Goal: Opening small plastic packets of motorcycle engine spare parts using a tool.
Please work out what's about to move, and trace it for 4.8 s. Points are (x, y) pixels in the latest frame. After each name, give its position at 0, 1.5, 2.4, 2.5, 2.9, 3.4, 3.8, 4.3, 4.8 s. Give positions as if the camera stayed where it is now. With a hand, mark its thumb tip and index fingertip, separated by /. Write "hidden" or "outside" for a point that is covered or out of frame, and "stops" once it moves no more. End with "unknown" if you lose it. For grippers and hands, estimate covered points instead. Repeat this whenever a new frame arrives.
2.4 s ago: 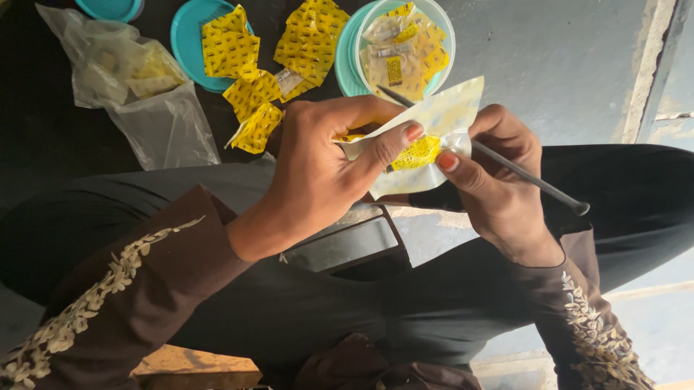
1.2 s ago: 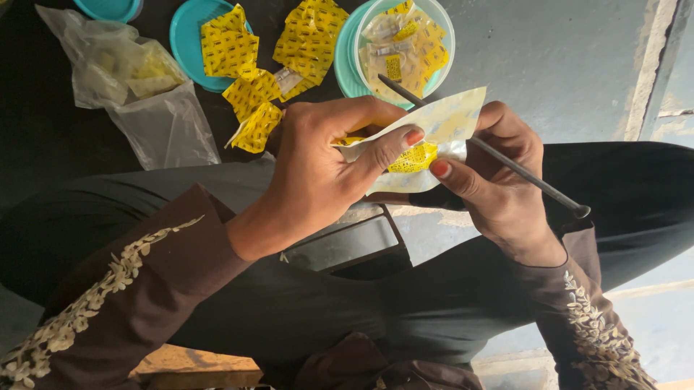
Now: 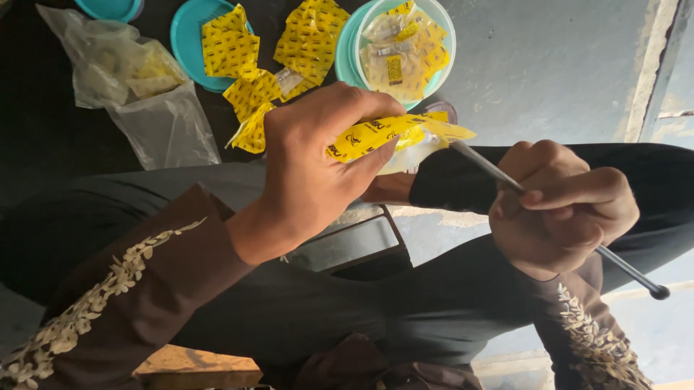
thin metal rod tool: (555, 217) (508, 231) (514, 233) (508, 234) (507, 235) (541, 206) (594, 168) (592, 178) (538, 191)
yellow and white parts packet: (396, 138) (397, 144) (395, 144) (393, 144) (392, 142) (378, 118) (412, 40) stops
yellow and white parts packet: (293, 81) (293, 81) (293, 81) (293, 81) (293, 81) (293, 81) (291, 53) (290, 36) (289, 27)
left hand: (395, 138)/(389, 112) (404, 149)/(398, 119) (400, 148)/(398, 118) (400, 149)/(398, 119) (399, 147)/(398, 117) (376, 125)/(375, 96) (369, 83)/(333, 22) (317, 106)/(322, 87) (281, 40)/(274, 22)
right hand: (593, 236)/(546, 203) (502, 198)/(484, 205) (508, 208)/(480, 205) (505, 216)/(479, 209) (500, 214)/(477, 210) (575, 174)/(527, 185) (605, 134)/(577, 141) (571, 133)/(537, 124) (533, 169)/(512, 162)

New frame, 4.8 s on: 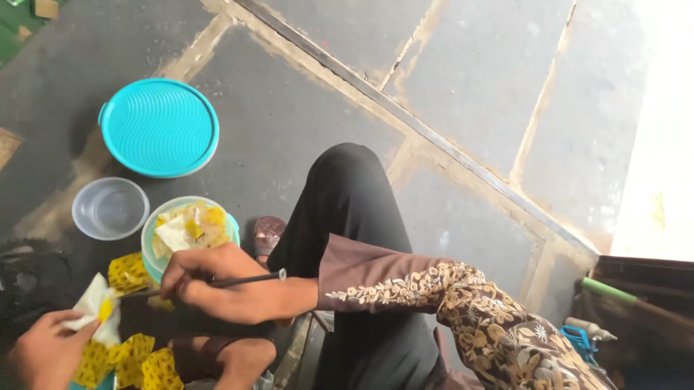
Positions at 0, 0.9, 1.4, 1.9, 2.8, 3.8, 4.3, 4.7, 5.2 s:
thin metal rod tool: (217, 284) (218, 285) (213, 252) (220, 244) (217, 280) (197, 321) (203, 326) (201, 329) (201, 322)
yellow and white parts packet: (95, 310) (161, 330) (122, 328) (65, 344) (95, 356) outside (34, 384) (36, 381) (30, 385)
left hand: (95, 325)/(78, 322) (188, 338)/(167, 311) (151, 320)/(142, 305) (118, 337)/(113, 312) (140, 352)/(106, 320) (75, 351)/(51, 338) (80, 349)/(54, 335) (84, 344)/(59, 335) (79, 349)/(54, 340)
right hand: (187, 288)/(177, 297) (168, 322)/(163, 305) (159, 255)/(143, 272) (209, 240)/(184, 239) (165, 292)/(164, 278) (172, 323)/(154, 325) (173, 323)/(158, 326) stops

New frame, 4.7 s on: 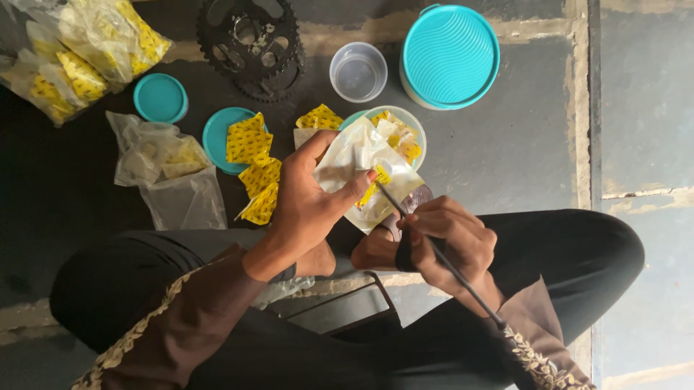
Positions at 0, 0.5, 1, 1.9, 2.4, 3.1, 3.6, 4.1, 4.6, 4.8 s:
thin metal rod tool: (439, 253) (445, 249) (439, 255) (485, 216) (495, 212) (474, 216) (466, 204) (464, 208) (472, 199) (520, 196)
yellow and white parts packet: (368, 175) (367, 175) (369, 175) (361, 143) (393, 127) stops
yellow and white parts packet: (306, 136) (306, 136) (306, 136) (306, 136) (306, 136) (306, 136) (338, 116) (405, 184) (413, 194) (397, 178)
left hand: (375, 175)/(366, 151) (373, 175)/(365, 152) (375, 176)/(367, 152) (351, 150)/(329, 121) (299, 149)/(296, 137) (312, 155)/(304, 114) (325, 129)/(318, 118) (382, 170)/(368, 169) (406, 209)/(414, 192) (390, 186)/(397, 176)
right hand: (420, 227)/(418, 220) (420, 227)/(419, 220) (420, 229)/(416, 221) (466, 187)/(467, 184) (477, 180)/(479, 174) (447, 187)/(450, 177) (438, 180)/(433, 168) (438, 199)/(443, 199) (460, 182)/(458, 187) (512, 174)/(483, 166)

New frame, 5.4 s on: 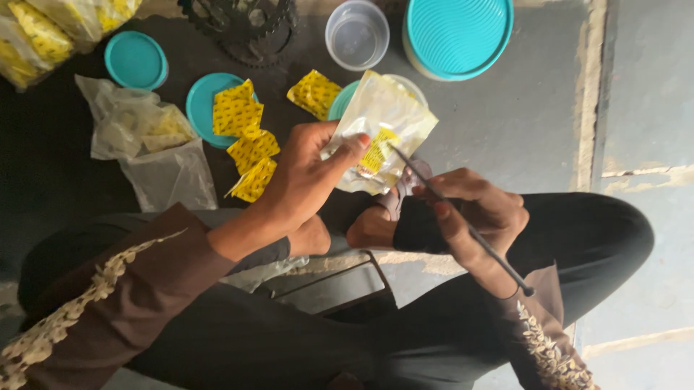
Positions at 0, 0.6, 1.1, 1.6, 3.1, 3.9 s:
yellow and white parts packet: (378, 134) (382, 136) (378, 140) (378, 143) (385, 146) (388, 147)

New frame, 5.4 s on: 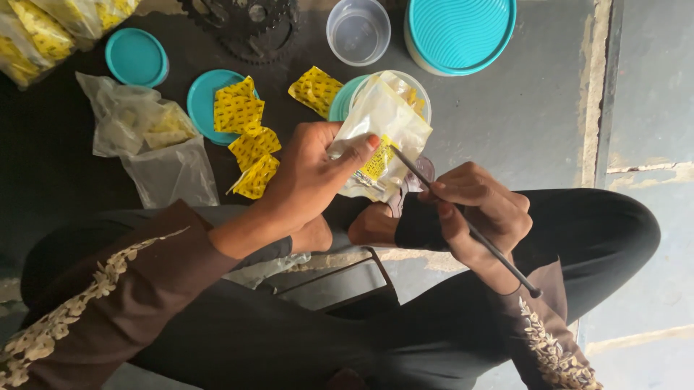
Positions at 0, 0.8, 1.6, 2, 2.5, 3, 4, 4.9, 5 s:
thin metal rod tool: (464, 220) (460, 222) (460, 224) (505, 187) (511, 180) (504, 178) (469, 175) (498, 172) (520, 173)
yellow and white parts packet: (378, 141) (377, 142) (378, 142) (348, 117) (397, 101) (397, 101) (397, 101) hidden hidden
yellow and white parts packet: (316, 91) (316, 91) (316, 91) (316, 91) (316, 91) (316, 91) (392, 189) (414, 139) (410, 136)
left hand: (377, 141)/(380, 150) (377, 142)/(379, 148) (376, 141)/(378, 149) (349, 121)/(355, 115) (306, 101)/(299, 85) (310, 86)/(304, 87) (384, 160)/(398, 142) (397, 174)/(406, 153) (395, 167)/(403, 148)
right hand: (444, 196)/(438, 189) (439, 198)/(434, 194) (437, 200)/(432, 193) (486, 160)/(481, 155) (493, 153)/(489, 148) (487, 152)/(486, 147) (426, 182)/(436, 171) (471, 161)/(474, 155) (515, 158)/(490, 155)

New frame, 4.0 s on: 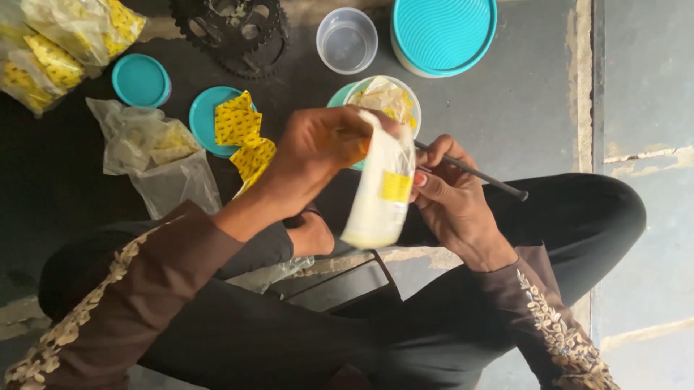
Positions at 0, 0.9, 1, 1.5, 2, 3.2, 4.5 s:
thin metal rod tool: (461, 166) (490, 160) (512, 161) (462, 210) (453, 223) (451, 216) (470, 205)
yellow and white parts packet: (382, 182) (401, 132) (397, 129) (388, 120) (386, 122) (384, 120) (390, 125)
left hand: (374, 155)/(388, 137) (390, 168)/(398, 148) (387, 162)/(394, 143) (375, 148)/(374, 137) (376, 148)/(373, 132) stops
right hand: (419, 175)/(429, 164) (463, 151)/(466, 146) (506, 146)/(481, 145) (450, 194)/(431, 185) (435, 206)/(423, 198) (442, 200)/(420, 191) (457, 191)/(432, 186)

